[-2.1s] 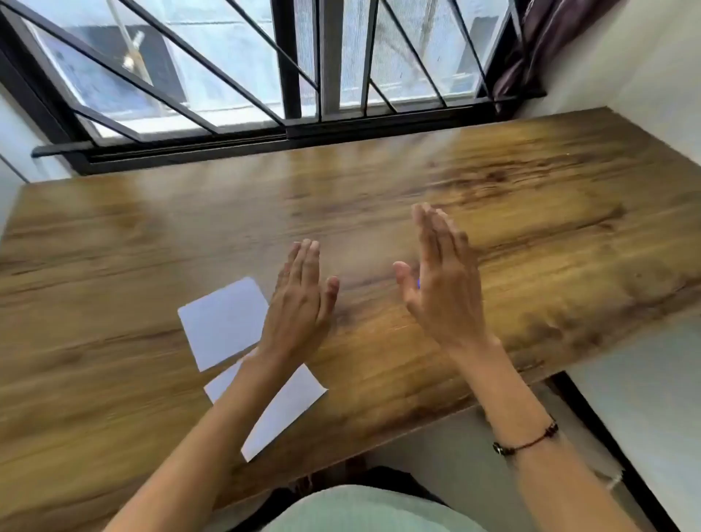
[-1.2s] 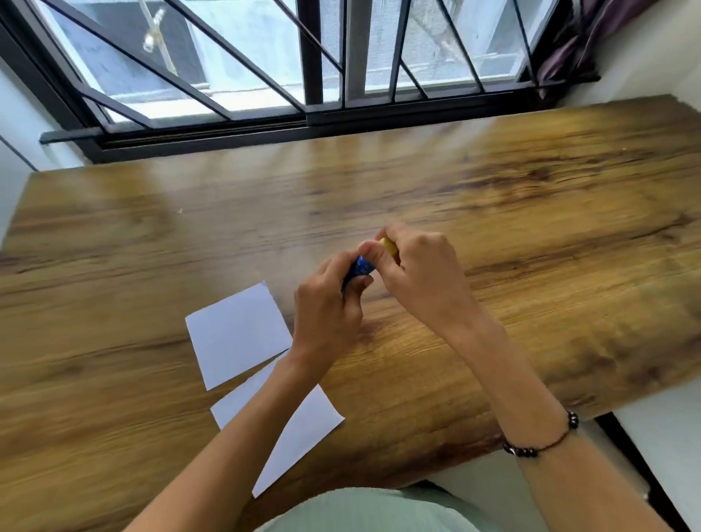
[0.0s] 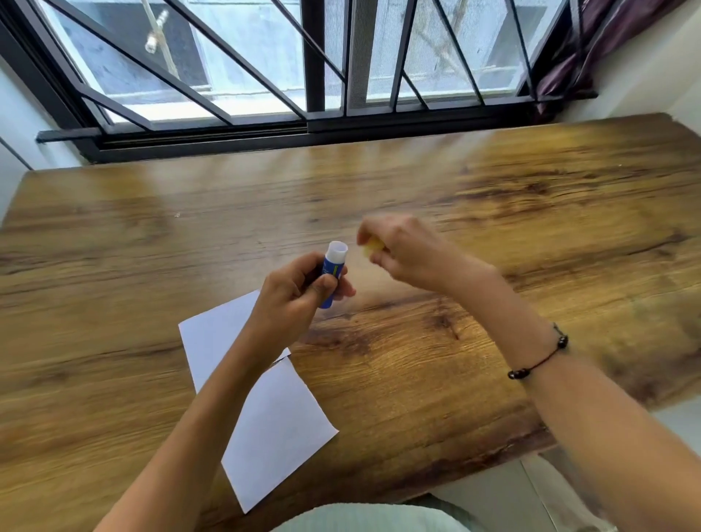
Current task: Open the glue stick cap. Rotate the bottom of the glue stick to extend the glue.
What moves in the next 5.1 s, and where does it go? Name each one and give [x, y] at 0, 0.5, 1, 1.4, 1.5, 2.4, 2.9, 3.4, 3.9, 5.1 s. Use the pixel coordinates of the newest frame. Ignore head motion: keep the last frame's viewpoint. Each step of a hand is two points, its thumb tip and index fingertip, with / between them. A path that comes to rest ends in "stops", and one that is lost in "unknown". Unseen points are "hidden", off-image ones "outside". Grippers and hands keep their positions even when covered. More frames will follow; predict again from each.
blue glue stick: [332, 273] [319, 276] [323, 268] [316, 275] [310, 275] [301, 279] [308, 280] [304, 282] [302, 285] [302, 287]
yellow glue stick cap: [373, 243] [369, 278] stops
left hand: [334, 277]/[347, 268] [319, 275]/[329, 255] [329, 264]/[324, 248] [320, 270]/[318, 251] [316, 274]/[315, 253] [304, 280]/[303, 258] [307, 282]/[306, 257] [300, 284]/[302, 258] [298, 289]/[302, 265] [300, 291]/[306, 266]
right hand: [371, 251]/[359, 239] [376, 276]/[362, 262] [326, 299]/[330, 282] [335, 282]/[307, 296] [324, 290]/[308, 285] [318, 288]/[291, 311] [320, 291]/[299, 314] [320, 283]/[299, 310] [316, 292]/[292, 316] [318, 293]/[286, 300]

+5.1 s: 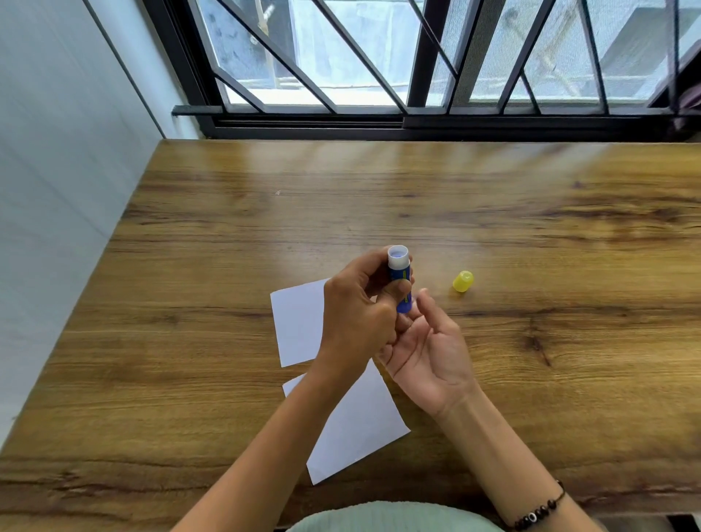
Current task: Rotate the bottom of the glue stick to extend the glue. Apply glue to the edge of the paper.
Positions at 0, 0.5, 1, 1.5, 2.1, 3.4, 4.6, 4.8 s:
blue glue stick: [401, 280] [399, 279] [406, 283] [398, 282] [392, 281] [396, 263] [339, 230] [337, 231]
white paper square: [310, 320] [310, 320] [310, 320] [310, 320] [310, 320] [316, 318] [312, 290] [311, 290]
left hand: [400, 283]/[409, 259] [399, 284]/[408, 258] [400, 288]/[410, 258] [398, 284]/[409, 260] [392, 283]/[405, 263] [341, 309]/[344, 274] [330, 289]/[330, 251] [330, 288]/[329, 249]
right hand: [414, 288]/[382, 289] [410, 287]/[380, 293] [417, 284]/[388, 306] [410, 290]/[378, 299] [405, 290]/[370, 300] [391, 259]/[395, 256] [335, 237]/[338, 224] [335, 238]/[336, 224]

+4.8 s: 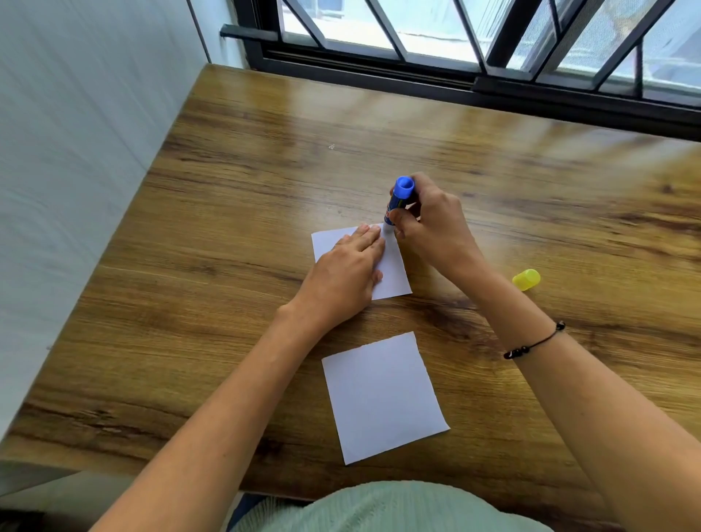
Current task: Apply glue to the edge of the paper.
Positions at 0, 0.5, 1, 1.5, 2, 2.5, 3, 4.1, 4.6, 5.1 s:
blue glue stick: [399, 202] [403, 228] [414, 258] [445, 240] [424, 218] [410, 225] [413, 266] [437, 225] [418, 221] [419, 257]
white paper square: [360, 263] [361, 264] [361, 259] [361, 270] [373, 282] [370, 282] [371, 283] [373, 276] stops
left hand: [380, 264]/[385, 221] [378, 264]/[383, 224] [377, 261]/[381, 218] [390, 253]/[361, 231] [387, 238]/[372, 226] [381, 274]/[380, 248] [378, 276]/[379, 246] [394, 250]/[381, 236] [385, 261]/[382, 244] [386, 264]/[384, 242]
right hand: [395, 210]/[398, 194] [400, 233]/[402, 218] [409, 265]/[411, 245] [435, 244]/[443, 232] [414, 224]/[423, 210] [404, 230]/[411, 212] [409, 272]/[413, 251] [427, 230]/[436, 219] [411, 228]/[418, 210] [413, 263]/[419, 242]

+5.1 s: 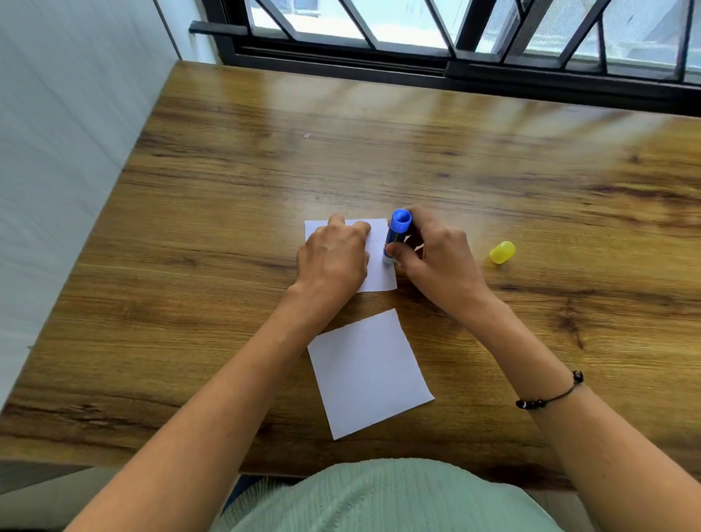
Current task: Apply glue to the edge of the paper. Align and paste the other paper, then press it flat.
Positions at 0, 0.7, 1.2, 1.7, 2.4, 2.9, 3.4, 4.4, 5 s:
blue glue stick: [395, 236] [409, 244] [418, 219] [401, 192] [397, 204] [397, 235] [437, 245] [441, 231] [440, 236]
white paper square: [350, 257] [347, 249] [351, 249] [353, 248] [355, 251] [357, 250] [356, 249] [333, 253] [333, 246]
left hand: [365, 245]/[362, 224] [358, 227]/[347, 225] [352, 238]/[359, 230] [368, 234]/[382, 217] [370, 238]/[372, 226] [368, 238]/[370, 227] [372, 250]/[366, 226] [343, 219]/[342, 235] [340, 250]/[351, 233]
right hand: [390, 242]/[395, 221] [399, 250]/[409, 230] [407, 223]/[416, 211] [394, 196]/[405, 186] [392, 208]/[401, 199] [391, 238]/[398, 229] [417, 250]/[437, 225] [425, 239]/[435, 225] [445, 238]/[455, 217]

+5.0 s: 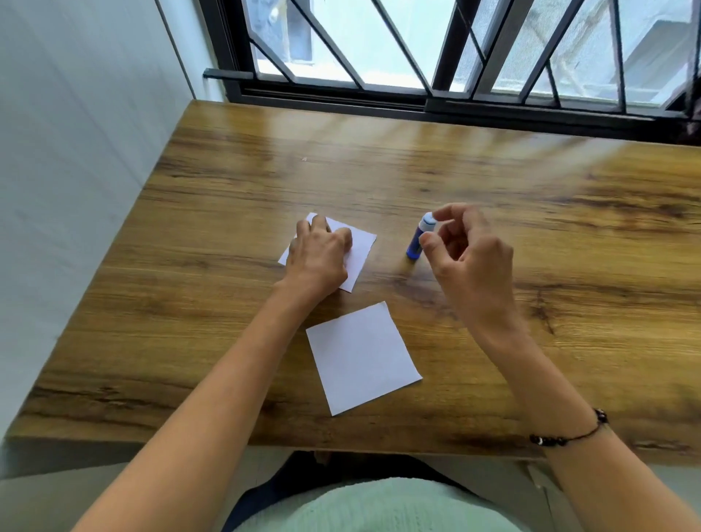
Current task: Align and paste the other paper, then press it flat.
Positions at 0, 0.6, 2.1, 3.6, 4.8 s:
white paper square: [329, 251] [323, 261] [332, 333] [337, 345] hidden
white paper square: [361, 356] [362, 359] [331, 300] [326, 311] [332, 311]
left hand: [335, 253]/[344, 240] [335, 265]/[332, 243] [257, 298]/[265, 277] [283, 297]/[286, 269] [299, 323]/[288, 292]
right hand: [422, 232]/[430, 215] [376, 303]/[375, 289] [349, 257]/[347, 269] [346, 260]/[342, 267] [275, 327]/[282, 297]

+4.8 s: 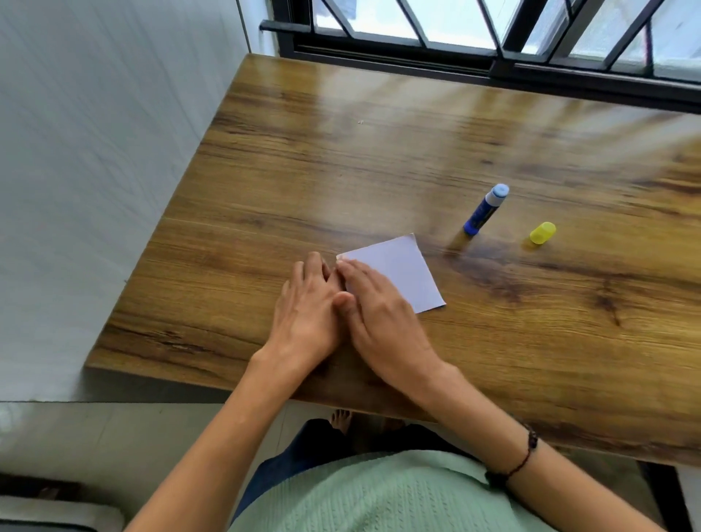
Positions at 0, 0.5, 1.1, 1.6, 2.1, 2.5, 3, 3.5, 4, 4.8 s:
white paper square: [390, 279] [385, 281] [387, 283] [387, 286] [385, 282] [388, 281] [380, 273] [345, 246] [371, 261] [385, 209]
left hand: [352, 288]/[342, 257] [374, 306]/[345, 248] [373, 306]/[342, 250] [366, 303]/[351, 240] [350, 276]/[330, 235] [380, 279]/[366, 231] [380, 215]/[371, 226] [312, 192]/[317, 207] [354, 197]/[354, 211] [346, 182]/[345, 193]
right hand: [334, 288]/[338, 261] [365, 265]/[379, 215] [364, 227]/[374, 186] [373, 230]/[370, 193] [380, 232]/[378, 197] [383, 259]/[392, 224] [379, 216]/[383, 226] [372, 213]/[370, 223] [350, 203]/[361, 213] [350, 174]/[346, 170]

